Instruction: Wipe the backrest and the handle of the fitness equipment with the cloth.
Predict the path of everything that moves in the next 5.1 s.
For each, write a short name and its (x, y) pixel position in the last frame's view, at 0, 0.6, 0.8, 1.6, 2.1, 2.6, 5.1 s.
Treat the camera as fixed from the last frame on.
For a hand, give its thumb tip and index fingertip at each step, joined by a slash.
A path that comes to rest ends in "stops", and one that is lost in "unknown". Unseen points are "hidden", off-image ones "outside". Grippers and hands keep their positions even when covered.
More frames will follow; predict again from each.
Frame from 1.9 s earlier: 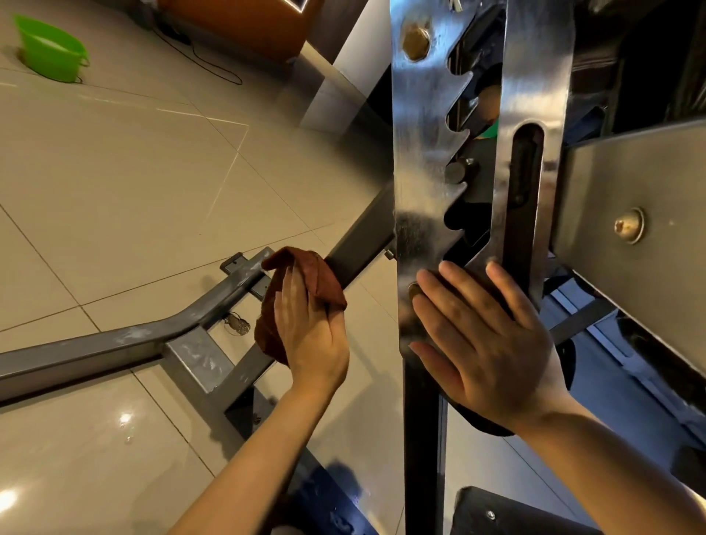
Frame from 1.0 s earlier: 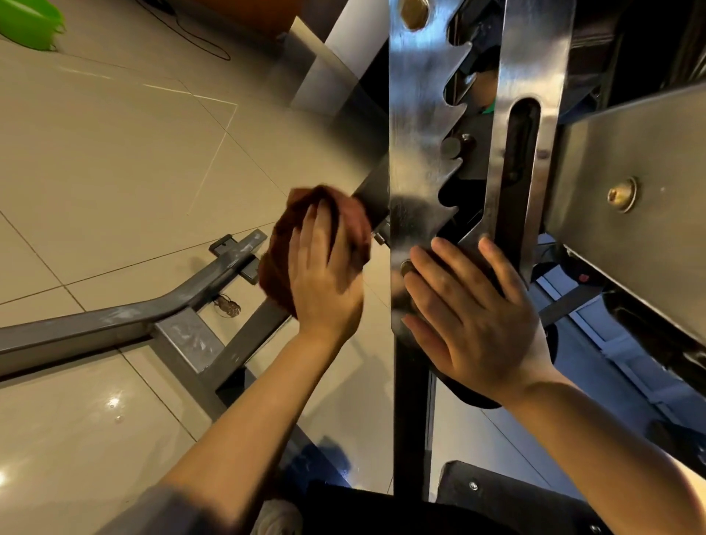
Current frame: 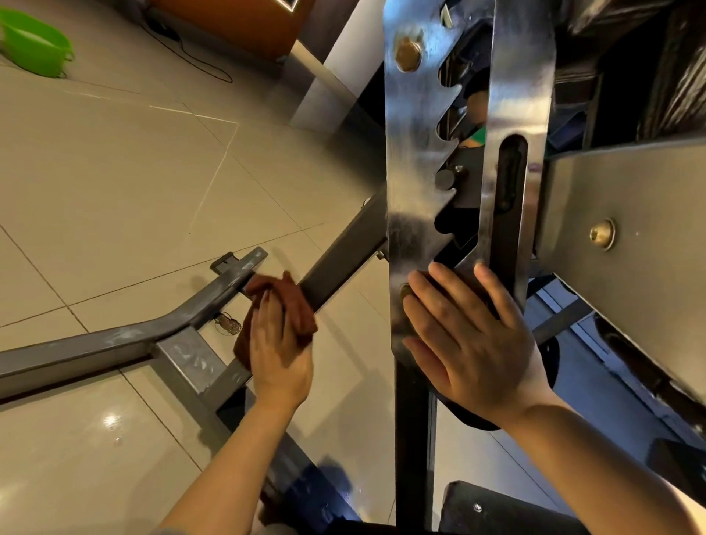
reddish-brown cloth: (276, 314) (302, 273) (271, 326) outside hidden (171, 402) hidden
left hand: (307, 319)/(283, 282) (340, 292)/(331, 250) (290, 341)/(285, 307) (168, 505)/(70, 385) unknown
right hand: (408, 324)/(412, 286) (407, 324)/(412, 286) (407, 325)/(413, 286) outside/(166, 470) unknown

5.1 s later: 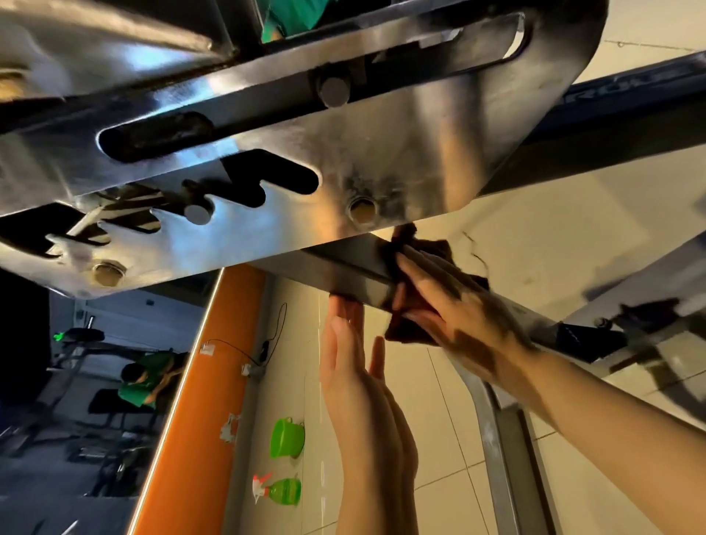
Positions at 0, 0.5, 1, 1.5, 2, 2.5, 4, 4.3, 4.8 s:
reddish-brown cloth: hidden (408, 279) (428, 286) (533, 339) (437, 292) (526, 340) (425, 285) (533, 337) (476, 305)

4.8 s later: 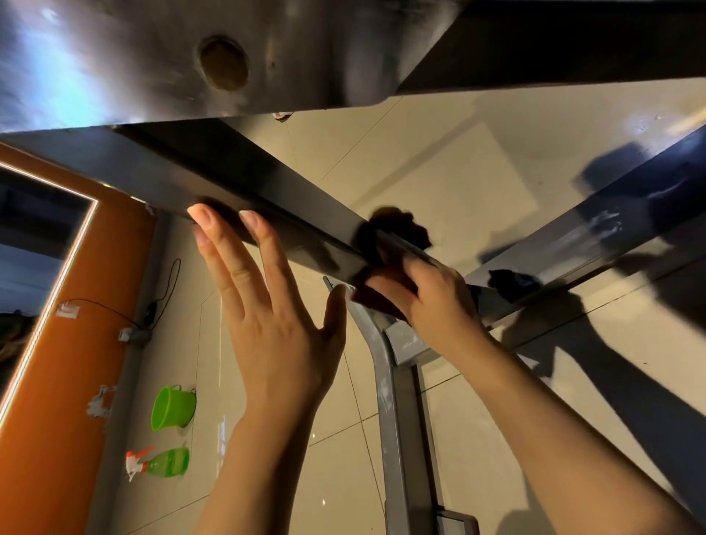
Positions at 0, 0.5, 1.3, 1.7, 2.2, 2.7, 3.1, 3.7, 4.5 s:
reddish-brown cloth: (386, 256) (441, 292) (343, 222) (458, 305) (387, 260) (459, 305) (279, 202) (432, 280) (453, 296)
left hand: (342, 263)/(242, 214) (332, 270)/(241, 212) (332, 267)/(242, 215) (336, 267)/(240, 214) (357, 253)/(249, 213) (333, 267)/(246, 210) (290, 278)/(221, 214) (300, 328)/(220, 255) (375, 316)/(325, 222)
right hand: (377, 278)/(390, 276) (429, 307)/(433, 268) (331, 249)/(346, 237) (433, 314)/(444, 284) (372, 292)/(394, 244) (428, 322)/(447, 287) (252, 236)/(276, 165) (383, 293)/(414, 264) (441, 300)/(441, 304)

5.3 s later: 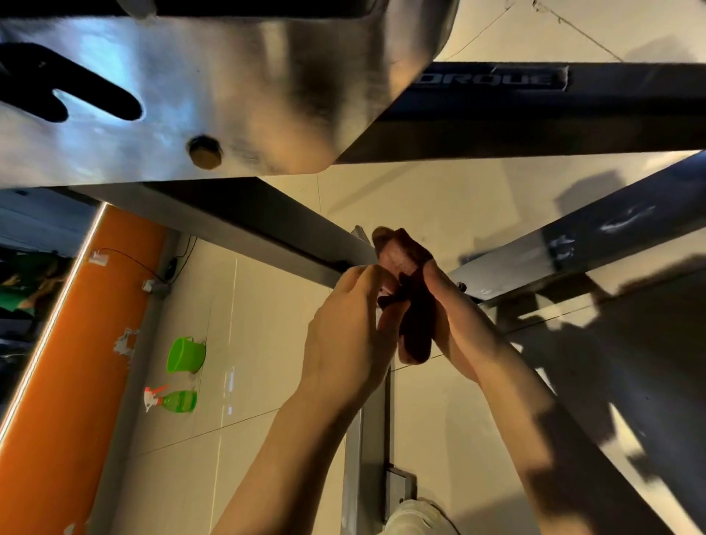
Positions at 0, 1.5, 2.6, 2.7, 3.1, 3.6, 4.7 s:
reddish-brown cloth: (406, 289) (518, 264) (528, 257) (585, 233) (625, 217) (671, 205) (567, 241)
left hand: (407, 295)/(399, 275) (428, 290)/(422, 262) (374, 282)/(359, 238) (375, 279)/(360, 233) (384, 278)/(366, 226) (382, 279)/(365, 230) (388, 268)/(364, 234)
right hand: (415, 276)/(386, 259) (492, 317)/(474, 284) (507, 295)/(504, 265) (550, 264)/(558, 238) (578, 245)/(595, 224) (622, 227)/(651, 196) (539, 266)/(554, 234)

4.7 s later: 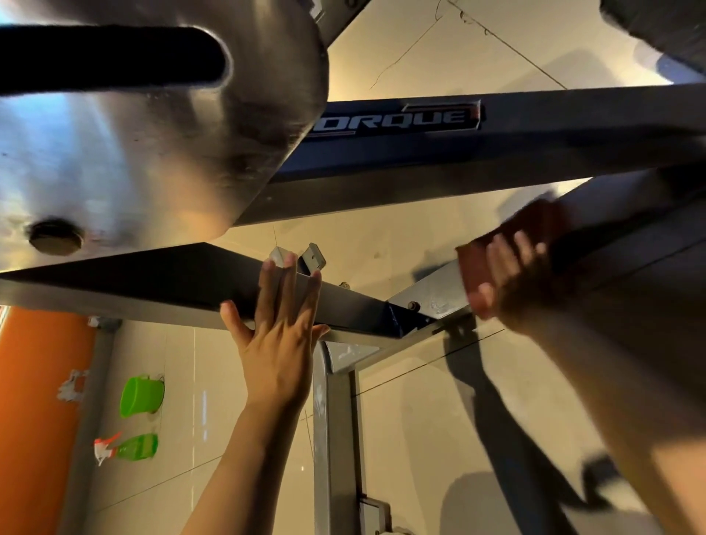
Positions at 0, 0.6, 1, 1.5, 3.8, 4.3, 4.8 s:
reddish-brown cloth: (510, 254) (593, 215) (455, 285) (524, 247) (561, 214) (458, 288) (559, 219)
right hand: (485, 280)/(497, 246) (557, 233)/(587, 195) (413, 321)/(417, 278) (482, 278)/(494, 246) (516, 240)/(529, 207) (427, 336)/(419, 288) (525, 242)/(535, 216)

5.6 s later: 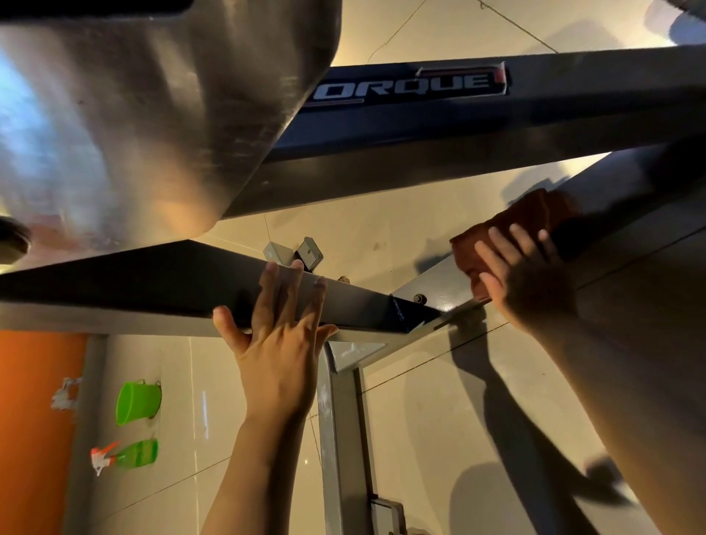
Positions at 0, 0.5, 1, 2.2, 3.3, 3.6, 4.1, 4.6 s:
reddish-brown cloth: (510, 237) (511, 235) (545, 214) (562, 205) (394, 437) outside hidden hidden
left hand: (324, 314)/(307, 274) (324, 317)/(306, 278) (321, 333)/(306, 283) (325, 331)/(307, 282) (369, 419)/(363, 342) outside unknown
right hand: (489, 270)/(488, 241) (479, 270)/(488, 237) (514, 246)/(518, 224) (521, 229)/(531, 211) (394, 389)/(371, 384) outside unknown

